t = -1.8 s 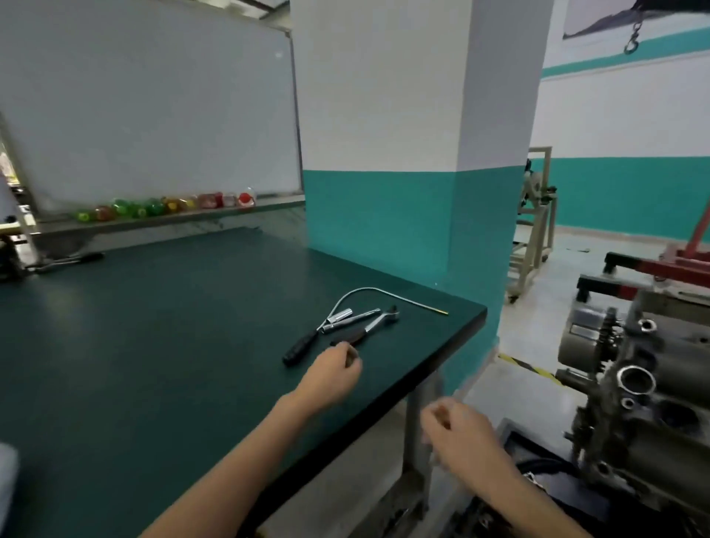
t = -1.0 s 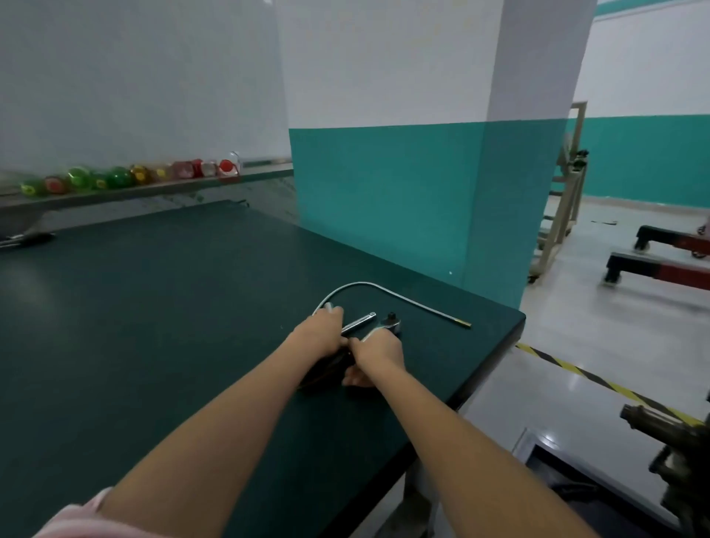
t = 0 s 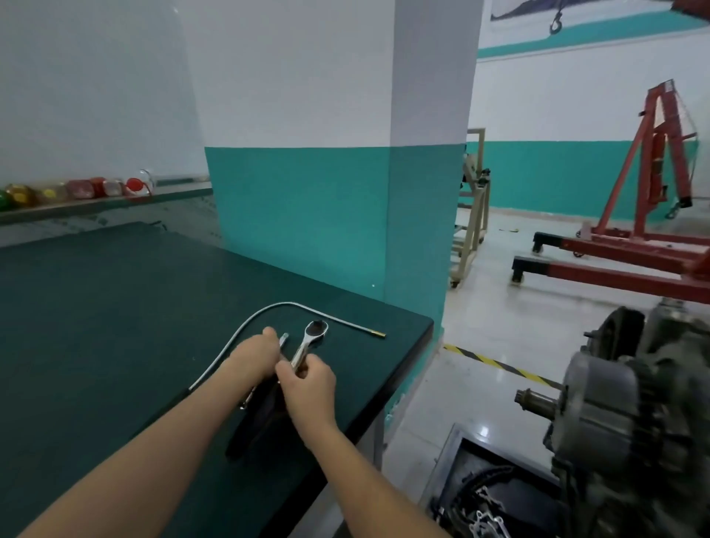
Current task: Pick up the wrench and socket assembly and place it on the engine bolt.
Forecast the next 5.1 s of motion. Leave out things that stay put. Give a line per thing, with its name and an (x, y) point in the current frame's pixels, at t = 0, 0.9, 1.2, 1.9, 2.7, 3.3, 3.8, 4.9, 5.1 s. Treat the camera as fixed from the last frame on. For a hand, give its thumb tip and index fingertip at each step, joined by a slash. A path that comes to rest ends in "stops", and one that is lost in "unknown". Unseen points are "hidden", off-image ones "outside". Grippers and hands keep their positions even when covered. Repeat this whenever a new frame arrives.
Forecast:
long chrome extension bar: (266, 368) outside outside hidden hidden hidden hidden hidden hidden
short chrome socket: (287, 381) outside outside hidden hidden hidden hidden outside outside
left hand: (274, 353)/(266, 344) outside unknown

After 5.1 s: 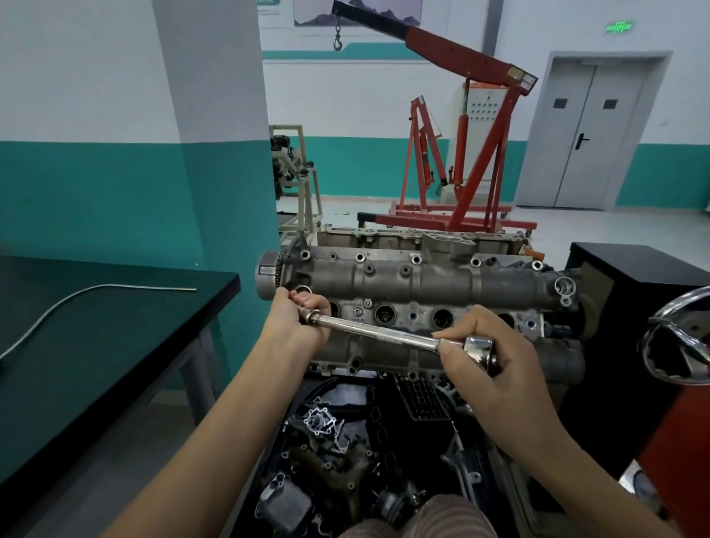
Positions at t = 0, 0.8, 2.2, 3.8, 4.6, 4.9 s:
ratchet wrench with black and red handle: (488, 364) (452, 444) (338, 404) (383, 323) (382, 269) (316, 407)
long chrome extension bar: (383, 334) (348, 362) hidden hidden hidden hidden
left hand: (285, 279)/(296, 294) (301, 276)/(312, 287) (312, 332)/(314, 338) (321, 324)/(329, 328) (310, 322)/(313, 335) (312, 308)/(316, 330)
right hand: (442, 345)/(436, 353) (357, 415)/(376, 406) (287, 297)/(308, 306) (306, 316)/(329, 300) (285, 320)/(330, 309) (284, 297)/(287, 344)

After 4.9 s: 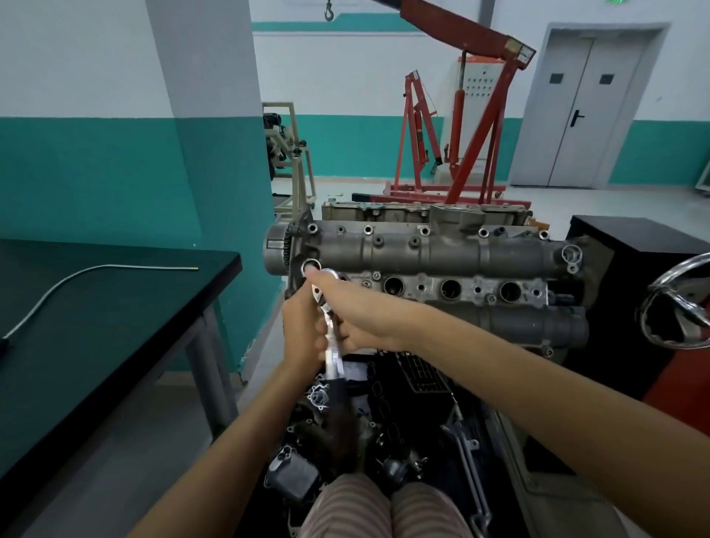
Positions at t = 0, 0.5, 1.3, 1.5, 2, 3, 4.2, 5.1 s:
ratchet wrench with black and red handle: (335, 372) (328, 369) (414, 259) (351, 366) (372, 355) (404, 280) (385, 342) (411, 272)
left hand: (323, 280)/(328, 300) (322, 286)/(333, 305) (334, 289)/(341, 297) (340, 286)/(347, 291) (327, 290)/(338, 303) (327, 295)/(330, 305) (319, 293)/(326, 306) (338, 287)/(343, 287)
right hand: (300, 266)/(304, 313) (303, 267)/(305, 313) (293, 270)/(351, 284) (302, 271)/(304, 311) (300, 276)/(312, 317) (333, 291)/(343, 274) (298, 262)/(323, 311) (298, 271)/(340, 286)

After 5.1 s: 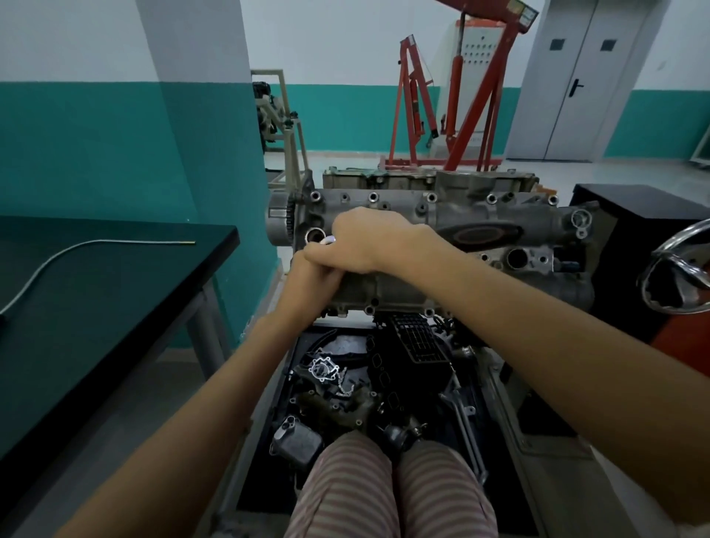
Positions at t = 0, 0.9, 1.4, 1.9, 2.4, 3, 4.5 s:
ratchet wrench with black and red handle: (422, 237) (363, 335) (411, 277) (412, 212) (421, 220) (416, 257) (425, 226)
left hand: (345, 255)/(350, 256) (321, 260)/(339, 271) (328, 269)/(338, 274) (330, 266)/(334, 273) (334, 259)/(338, 268) (331, 267)/(342, 271) (330, 265)/(337, 274)
right hand: (305, 238)/(349, 252) (310, 242)/(316, 270) (327, 262)/(349, 269) (334, 247)/(341, 233) (343, 240)/(347, 230) (318, 268)/(343, 246) (334, 252)/(348, 230)

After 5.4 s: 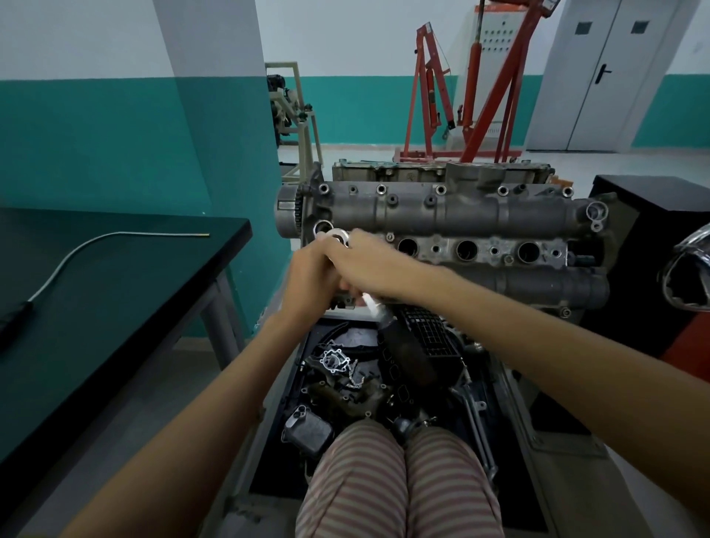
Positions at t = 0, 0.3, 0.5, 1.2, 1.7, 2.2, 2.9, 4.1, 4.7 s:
ratchet wrench with black and red handle: (379, 313) (429, 266) (371, 316) (430, 237) (429, 232) (434, 244) (345, 328) (422, 254) (340, 332)
right hand: (316, 231)/(332, 268) (310, 230)/(352, 255) (307, 234)/(330, 272) (305, 228)/(358, 247) (302, 220)/(358, 248) (305, 220)/(352, 252) (321, 228)/(328, 267) (314, 228)/(353, 256) (310, 243)/(317, 271)

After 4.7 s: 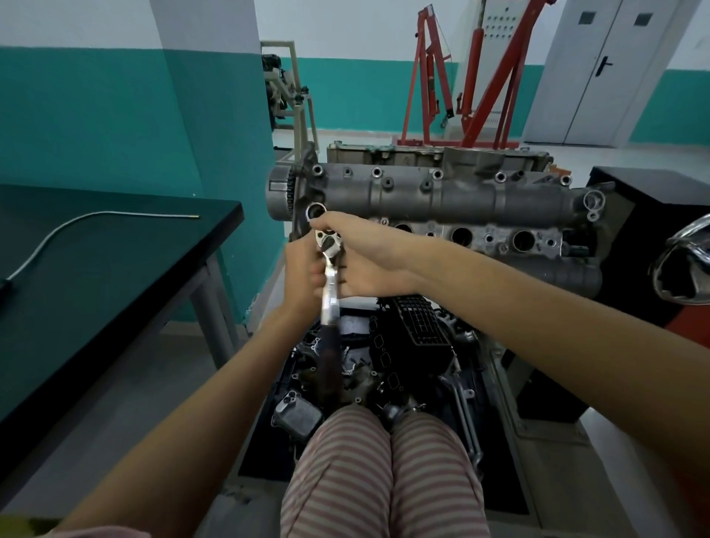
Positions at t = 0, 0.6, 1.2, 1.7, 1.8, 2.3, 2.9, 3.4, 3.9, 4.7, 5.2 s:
ratchet wrench with black and red handle: (331, 316) (409, 280) (425, 189) (429, 197) (420, 193) (421, 188) (383, 287) (384, 288) (387, 290) (427, 196) (428, 233)
left hand: (328, 238)/(333, 254) (336, 235)/(339, 245) (337, 233)/(334, 244) (339, 235)/(337, 246) (334, 234)/(333, 247) (340, 229)/(339, 237) (324, 244)/(330, 251) (328, 237)/(337, 250) (325, 242)/(331, 256) (347, 231)/(346, 240) (341, 237)/(340, 253)
right hand: (301, 224)/(308, 253) (305, 202)/(343, 249) (297, 213)/(360, 222) (295, 210)/(358, 224) (291, 206)/(354, 224) (290, 202)/(354, 220) (305, 191)/(320, 243) (309, 196)/(329, 243) (322, 186)/(331, 233) (295, 190)/(354, 222) (296, 202)/(346, 228)

